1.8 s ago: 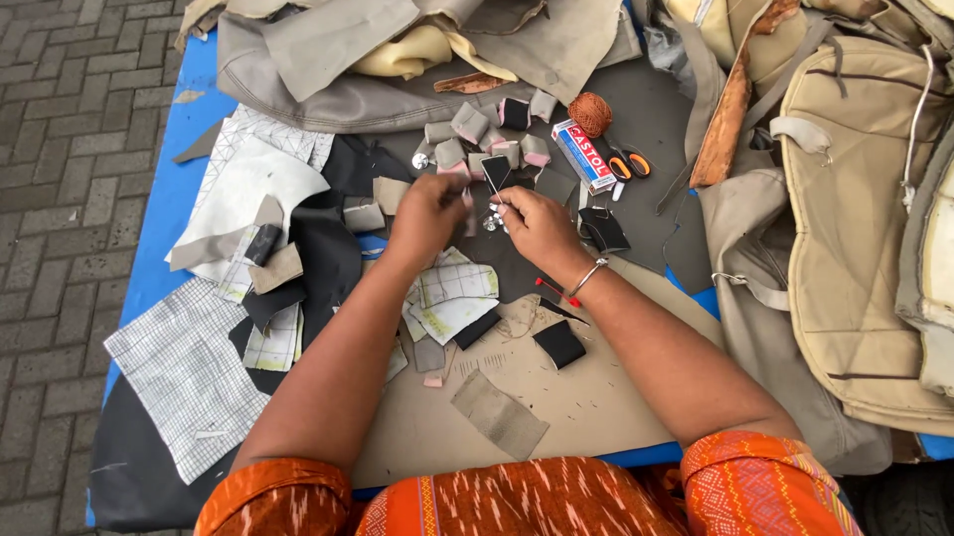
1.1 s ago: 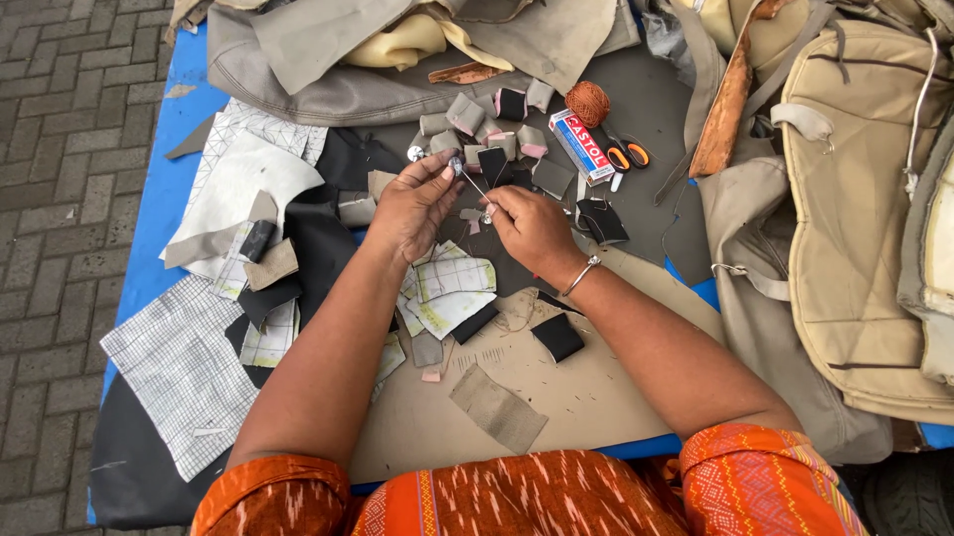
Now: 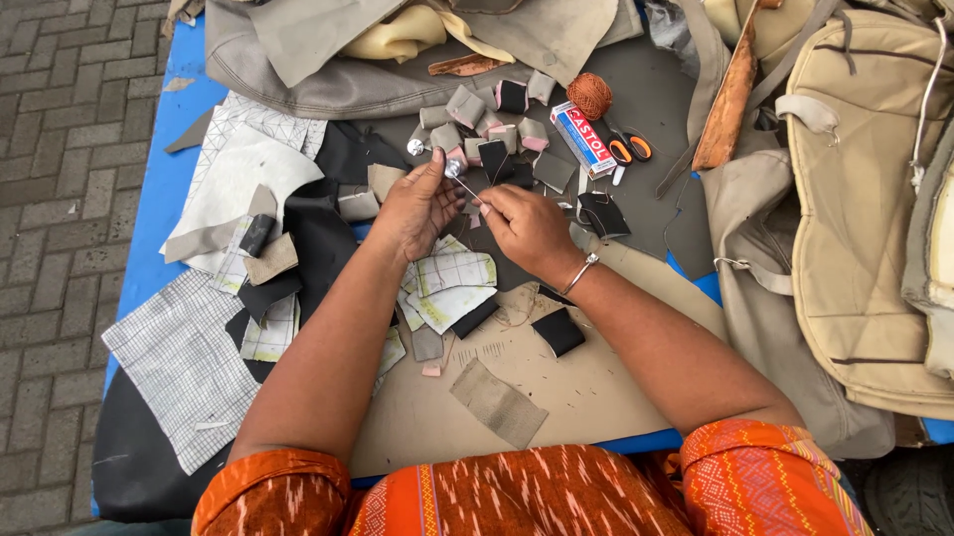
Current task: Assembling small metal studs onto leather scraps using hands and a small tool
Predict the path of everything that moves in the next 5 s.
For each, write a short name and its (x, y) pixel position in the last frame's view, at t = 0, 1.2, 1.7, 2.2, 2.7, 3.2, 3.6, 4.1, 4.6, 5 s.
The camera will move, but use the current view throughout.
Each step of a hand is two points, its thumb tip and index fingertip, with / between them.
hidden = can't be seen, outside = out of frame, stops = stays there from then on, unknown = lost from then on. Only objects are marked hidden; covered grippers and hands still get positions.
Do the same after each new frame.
round silver metal stud: (452, 168) (460, 170) (464, 175) (458, 168) (464, 174) (463, 169) (463, 170) (474, 183) stops
left hand: (441, 150)/(454, 166) (458, 164)/(458, 168) (466, 171)/(461, 162) (454, 161)/(458, 166) (463, 170)/(462, 171) (462, 167)/(460, 160) (463, 168)/(455, 155) (479, 177)/(469, 163) stops

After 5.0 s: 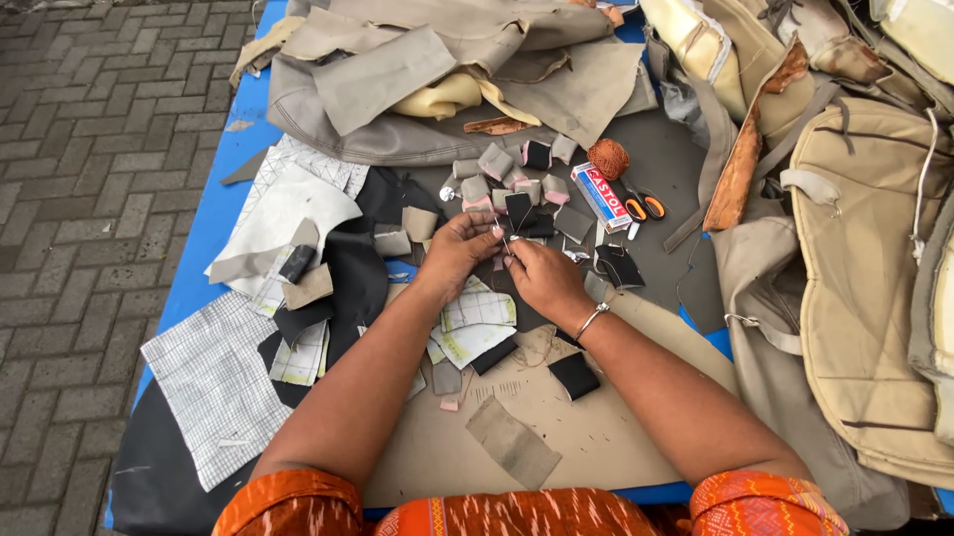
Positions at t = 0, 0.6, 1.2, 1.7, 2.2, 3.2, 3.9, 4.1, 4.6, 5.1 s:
thin metal needle tool: (502, 240) (499, 237) (500, 233) (501, 235) (502, 236) (502, 237) (501, 234) (507, 232) (519, 227) (530, 223)
left hand: (504, 229)/(496, 215) (492, 220)/(494, 207) (494, 223)/(489, 207) (493, 223)/(484, 207) (500, 230)/(484, 208) (502, 232)/(490, 211) (492, 218)/(493, 210) (488, 216)/(490, 210) (490, 219)/(492, 215) (493, 222)/(494, 215)
right hand: (509, 261)/(508, 254) (509, 258)/(505, 252) (509, 259)/(506, 254) (509, 257)/(505, 254) (509, 257)/(505, 251) (508, 258)/(505, 253) (512, 248)/(503, 240) (525, 237)/(521, 227) (592, 202)/(591, 193) (545, 239)/(542, 233)

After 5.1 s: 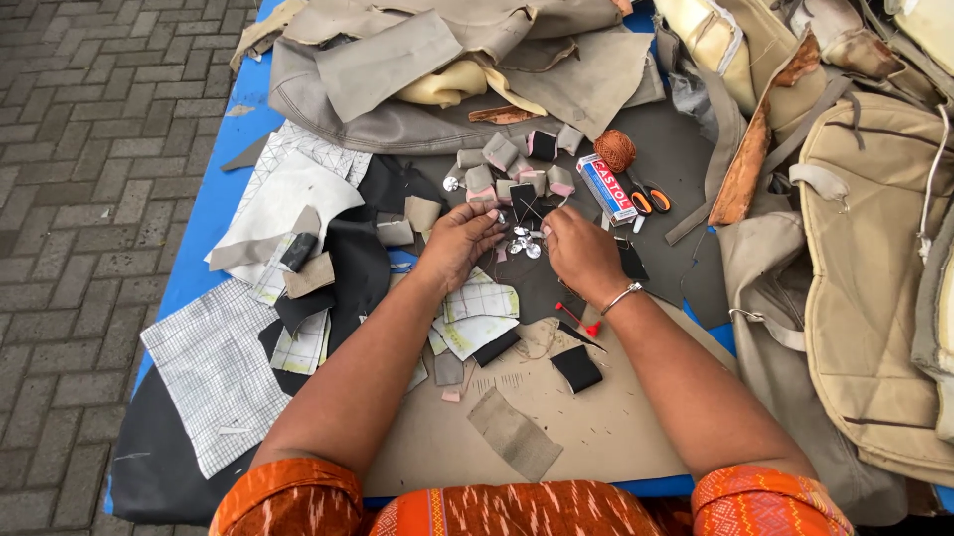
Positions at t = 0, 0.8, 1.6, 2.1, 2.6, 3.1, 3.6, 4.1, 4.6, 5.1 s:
thin metal needle tool: (534, 213) (524, 219) hidden hidden hidden (512, 205) (512, 211) stops
left hand: (497, 212)/(497, 205) (499, 213)/(500, 205) (503, 211)/(502, 203) (526, 250)/(523, 231) (514, 250)/(515, 231) (496, 200)/(488, 184) (501, 203)/(491, 184) (497, 200)/(483, 186) (500, 197)/(490, 183) (497, 205)/(489, 185)
right hand: (549, 230)/(546, 224) (543, 238)/(541, 233) (541, 234)/(542, 233) (542, 240)/(544, 238) (544, 236)/(543, 233) (533, 228)/(527, 218) (531, 229)/(523, 223) (521, 238)/(512, 233) stops

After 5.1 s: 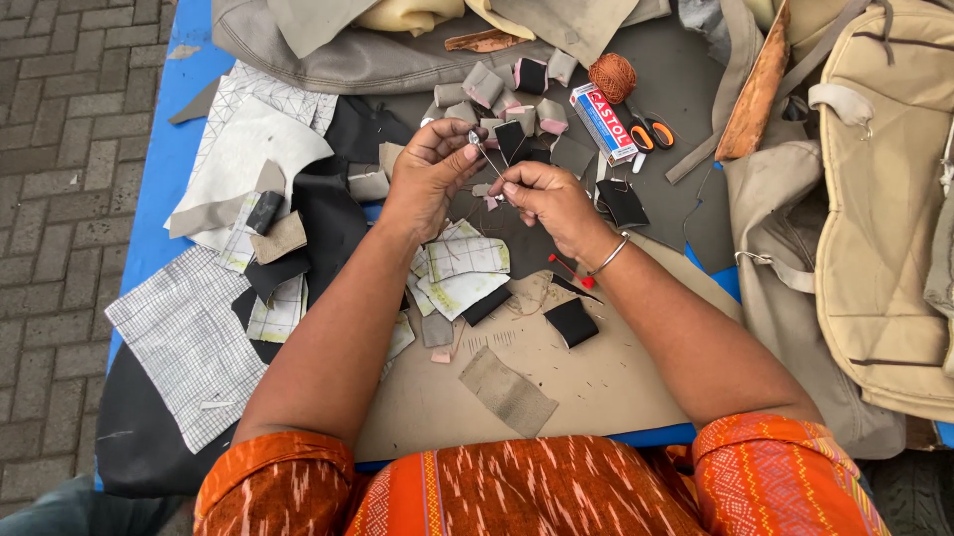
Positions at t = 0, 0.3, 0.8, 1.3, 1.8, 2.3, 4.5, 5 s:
thin metal needle tool: (490, 161) (492, 161) (502, 165) (510, 162) (514, 158) (520, 144) hidden hidden
round silver metal stud: (474, 137) (473, 139) (490, 152) (502, 162) (508, 160) (516, 175) hidden hidden
left hand: (478, 149)/(469, 126) (479, 150)/(470, 125) (496, 162)/(489, 136) (506, 171)/(499, 148) (511, 170)/(505, 150) (518, 177)/(514, 159) (490, 194)/(476, 168) (469, 169)/(465, 153)
right hand: (502, 183)/(491, 184) (506, 178)/(496, 180) (511, 175)/(502, 174) (512, 177)/(514, 169) (517, 170)/(518, 152) (525, 154)/(519, 142) unknown

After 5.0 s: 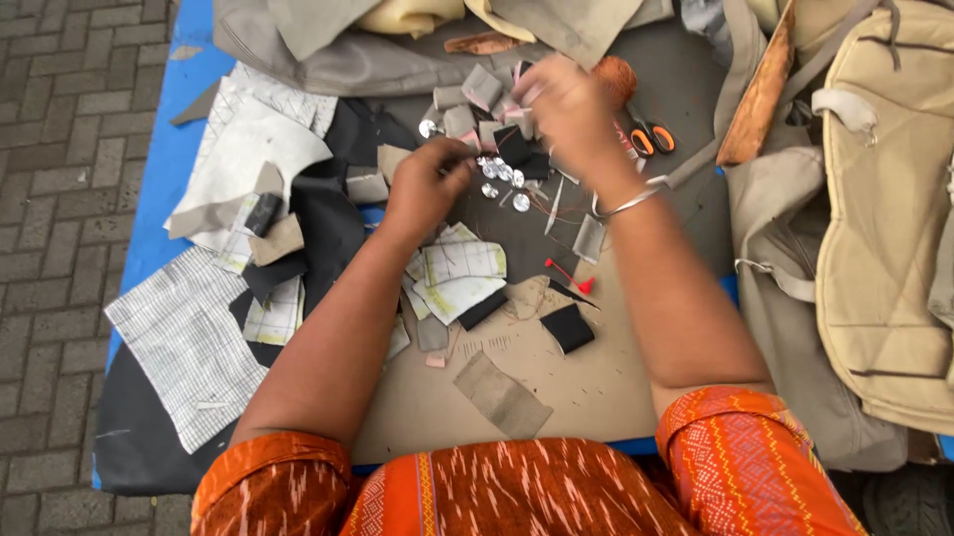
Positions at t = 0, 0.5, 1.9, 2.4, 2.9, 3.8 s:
round silver metal stud: hidden (421, 109) (427, 125) (422, 125) (420, 132) (415, 135)
left hand: (473, 167)/(469, 150) (409, 108)/(414, 94) (408, 108)/(435, 114) (402, 105)/(429, 124) (399, 103)/(429, 128) (393, 103)/(410, 141)
right hand: (540, 103)/(519, 96) (473, 154)/(461, 149) (475, 156)/(460, 154) (480, 156)/(461, 151) (470, 158)/(464, 156) (479, 158)/(462, 157)

